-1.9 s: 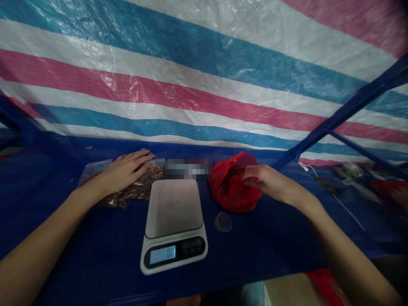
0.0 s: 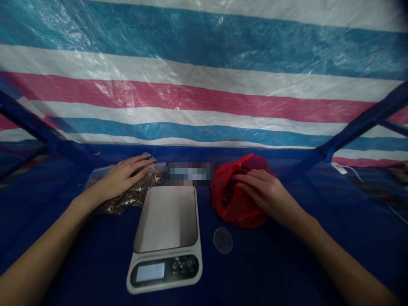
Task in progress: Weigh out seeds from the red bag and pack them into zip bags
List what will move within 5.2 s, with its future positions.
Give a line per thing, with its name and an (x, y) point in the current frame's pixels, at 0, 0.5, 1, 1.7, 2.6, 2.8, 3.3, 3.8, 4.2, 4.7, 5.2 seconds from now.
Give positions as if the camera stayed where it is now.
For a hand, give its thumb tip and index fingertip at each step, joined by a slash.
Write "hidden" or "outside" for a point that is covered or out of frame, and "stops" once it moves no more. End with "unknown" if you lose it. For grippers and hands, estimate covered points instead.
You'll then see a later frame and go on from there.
small clear zip bag with seeds: hidden (144, 163) (156, 143) (186, 147) (190, 142) (189, 143) (190, 147) (186, 148) (185, 147) (189, 151) (194, 141)
left hand: (150, 171)/(155, 161) (142, 159)/(140, 163) (163, 141)/(157, 118) (189, 144)/(191, 124) (197, 136)/(195, 144) (197, 134)/(193, 145) (195, 140)/(194, 149) (191, 141)/(190, 147) (193, 140)/(188, 146) (189, 146)/(189, 150) (185, 140)/(184, 144)
right hand: (241, 182)/(233, 178) (240, 182)/(253, 195) (197, 152)/(195, 161) (178, 130)/(190, 142) (182, 120)/(190, 140) (183, 117)/(190, 140) (180, 123)/(191, 146) (177, 132)/(188, 149) (182, 131)/(187, 144) (192, 145)/(196, 150) (194, 142)/(192, 129)

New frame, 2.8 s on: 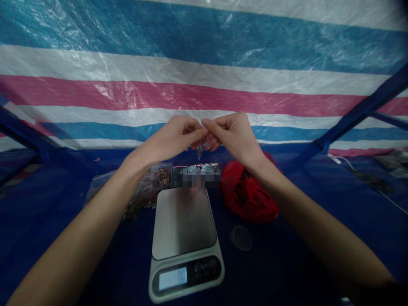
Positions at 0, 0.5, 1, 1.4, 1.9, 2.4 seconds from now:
small clear zip bag with seeds: (203, 143) (202, 147) (197, 148) (197, 147) (200, 151) (206, 141)
left hand: (209, 133)/(206, 144) (206, 140)/(205, 149) (201, 141)/(200, 147) (204, 139)/(200, 146) (200, 146)/(200, 150) (197, 140)/(197, 144)
right hand: (198, 116)/(202, 140) (193, 123)/(203, 146) (191, 132)/(200, 149) (195, 131)/(198, 144) (202, 145)/(207, 149) (205, 141)/(202, 128)

